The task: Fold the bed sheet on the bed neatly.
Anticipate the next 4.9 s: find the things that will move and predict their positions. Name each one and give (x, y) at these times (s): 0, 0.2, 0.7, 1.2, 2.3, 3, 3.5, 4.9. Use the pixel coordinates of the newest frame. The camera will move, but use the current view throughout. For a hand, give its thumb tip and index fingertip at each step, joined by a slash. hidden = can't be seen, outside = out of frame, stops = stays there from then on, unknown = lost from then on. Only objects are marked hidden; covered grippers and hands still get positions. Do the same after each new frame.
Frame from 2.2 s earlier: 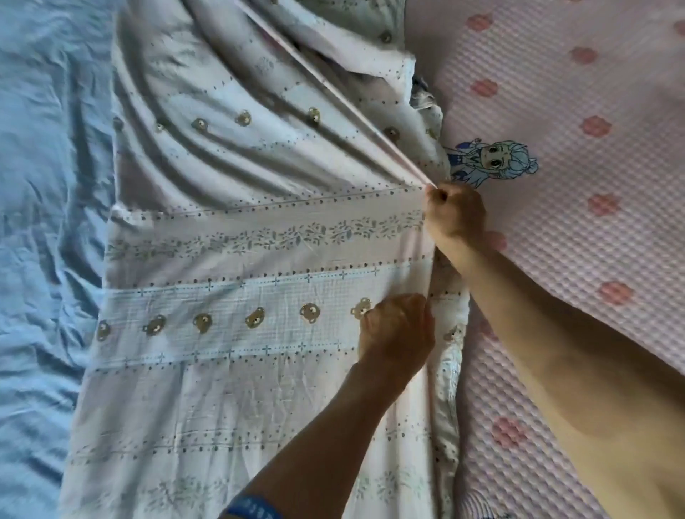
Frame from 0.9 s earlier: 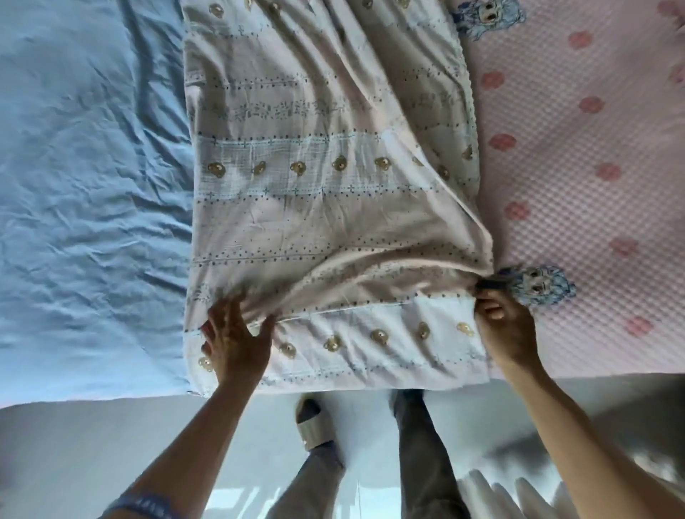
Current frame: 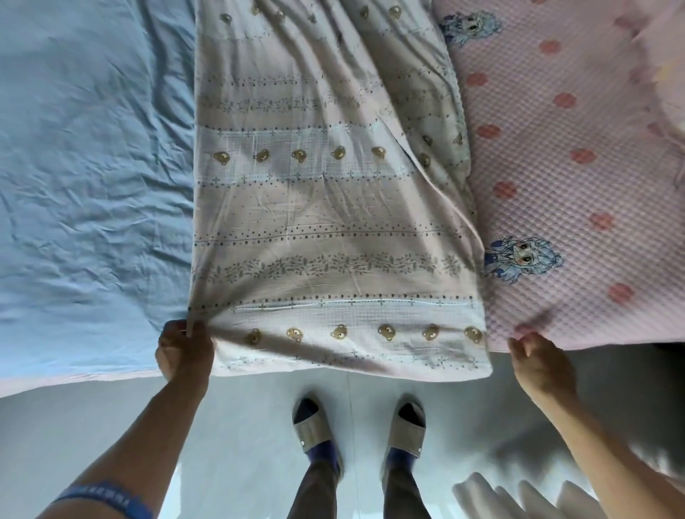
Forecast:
pink and white patterned bed sheet: (334, 187) (336, 188) (340, 210) (338, 209) (360, 50) stops
left hand: (201, 322)/(197, 328) (229, 328)/(216, 327) (262, 368)/(244, 365) (221, 369)/(197, 343) unknown
right hand: (500, 332)/(506, 347) (454, 331)/(474, 331) (451, 345)/(466, 350) (473, 343)/(480, 349) unknown

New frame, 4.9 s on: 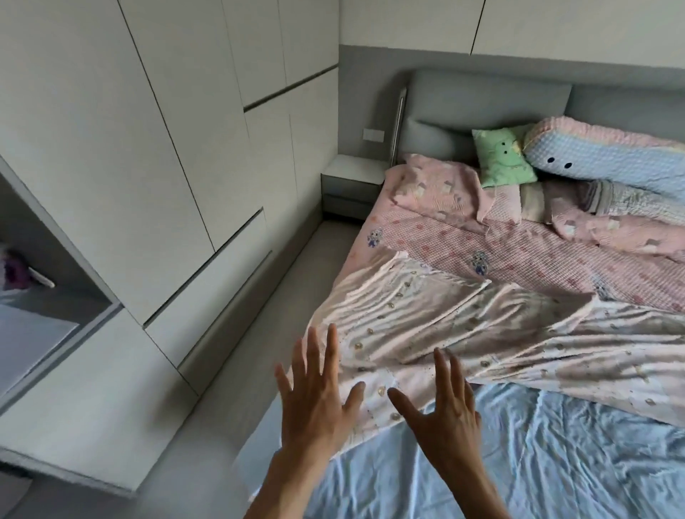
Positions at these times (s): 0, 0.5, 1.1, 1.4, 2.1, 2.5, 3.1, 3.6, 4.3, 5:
pink and white patterned bed sheet: (503, 337) (503, 337) (503, 337) (503, 337) (503, 337) (408, 303) (402, 293) (399, 294) (408, 305) (403, 299)
left hand: (363, 379)/(331, 330) (252, 271)/(251, 233) (309, 233)/(324, 216) (353, 223)/(369, 202) (380, 248)/(392, 250) (387, 262)/(397, 264) (365, 244)/(363, 245) (361, 245)/(371, 248) (359, 347)/(378, 359) (384, 346)/(383, 344)
right hand: (393, 391)/(441, 342) (263, 257)/(305, 237) (315, 225)/(348, 220) (344, 215)/(376, 222) (360, 255)/(377, 265) (346, 274)/(363, 281) (342, 267)/(346, 264) (338, 268)/(346, 270) (352, 379)/(362, 389) (334, 307)/(332, 312)

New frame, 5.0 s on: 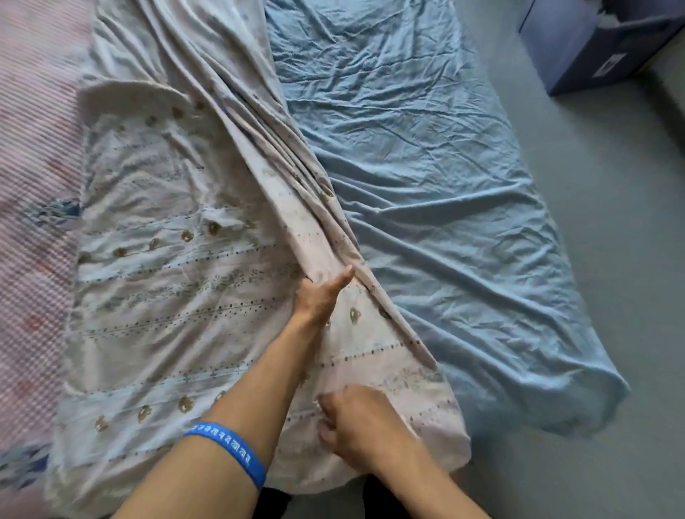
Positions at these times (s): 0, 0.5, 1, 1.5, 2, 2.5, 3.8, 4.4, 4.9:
pink and white patterned bed sheet: (230, 262) (208, 257) (192, 279) (186, 284) (200, 293) (196, 286) (216, 251) (211, 216) (197, 214)
left hand: (352, 261)/(335, 274) (103, 395)/(104, 400) (71, 357)/(78, 358) (44, 415)/(50, 427) (168, 415)/(163, 372) (211, 429)/(219, 384) (126, 447)/(133, 435) (51, 247)/(30, 212) (101, 371)/(124, 346)

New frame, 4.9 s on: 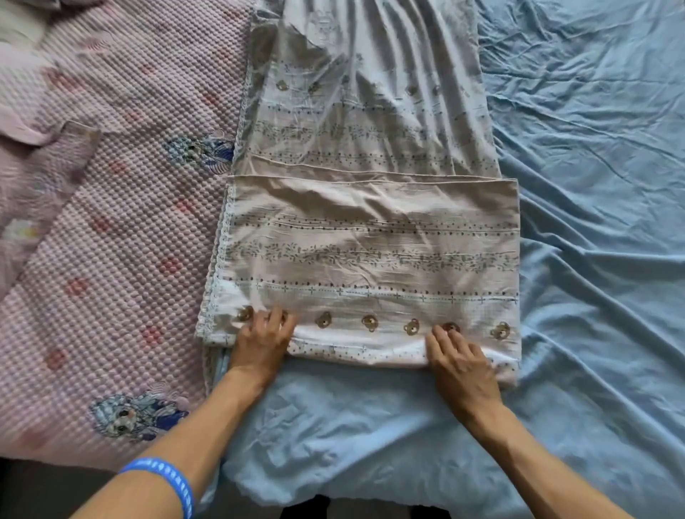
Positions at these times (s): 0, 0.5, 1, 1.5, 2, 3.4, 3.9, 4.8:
pink and white patterned bed sheet: (364, 198) (367, 218) (377, 260) (375, 275) (376, 272) (381, 296) (383, 287) (380, 303)
left hand: (260, 344)/(282, 323) (253, 383)/(274, 369) outside/(271, 504) (282, 308)/(299, 264) (248, 393)/(248, 390) (255, 464)/(240, 467) (245, 456)/(245, 460) (218, 518)/(213, 517)
right hand: (447, 369)/(438, 356) (463, 403)/(455, 403) (483, 489)/(468, 482) (447, 313)/(442, 271) (473, 405)/(472, 386) (513, 466)/(532, 494) (523, 469)/(519, 476) outside

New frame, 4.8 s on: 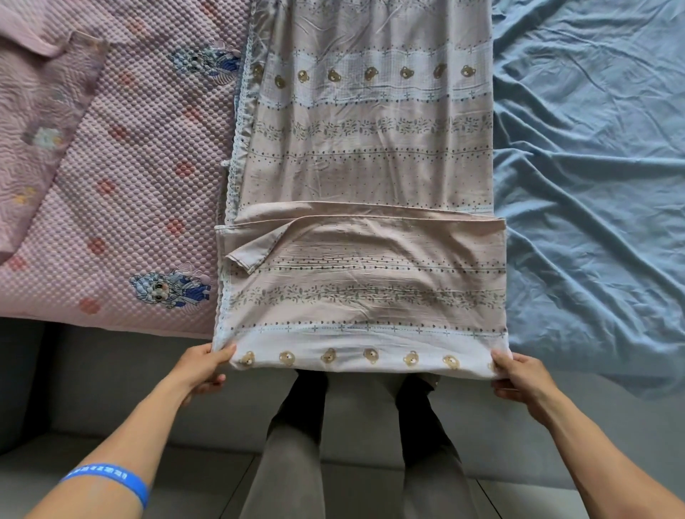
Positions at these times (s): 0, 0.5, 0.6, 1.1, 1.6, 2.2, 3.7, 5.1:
pink and white patterned bed sheet: (366, 193) (363, 193) (364, 193) (362, 105) (361, 57) (362, 81) (370, 48) (371, 116)
left hand: (238, 352)/(234, 354) (228, 365)/(226, 363) (228, 357)/(223, 357) (215, 168)/(198, 159) (229, 68)/(216, 60) (286, 103)/(305, 82) (303, 226)/(301, 188) (241, 291)/(237, 281)
right hand: (490, 355)/(488, 364) (489, 369)/(498, 376) (491, 358)/(500, 361) (506, 160)/(525, 145) (510, 66)/(524, 54) (459, 92)/(446, 64) (410, 211)/(415, 170) (492, 286)/(489, 285)

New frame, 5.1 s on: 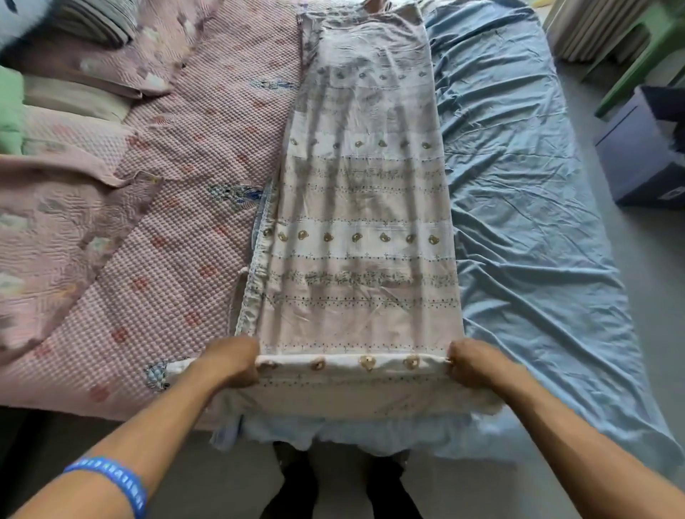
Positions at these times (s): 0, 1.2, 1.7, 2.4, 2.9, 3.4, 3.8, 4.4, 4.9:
pink and white patterned bed sheet: (359, 241) (355, 222) (354, 222) (361, 224) (360, 232) (358, 221) (360, 230) (361, 253) (360, 237)
left hand: (255, 369)/(251, 361) (269, 208)/(258, 205) (336, 249)/(339, 232) (368, 283)/(366, 262) (331, 321)/(320, 292) (263, 318)/(276, 308) (269, 332)/(277, 333) (242, 332)/(244, 330) (271, 251)/(261, 248)
right hand: (455, 366)/(455, 366) (449, 221)/(444, 228) (437, 252)/(450, 260) (399, 248)/(402, 230) (403, 322)/(416, 301) (438, 326)/(433, 322) (455, 346)/(451, 351) (483, 333)/(491, 335) (446, 251)/(446, 249)

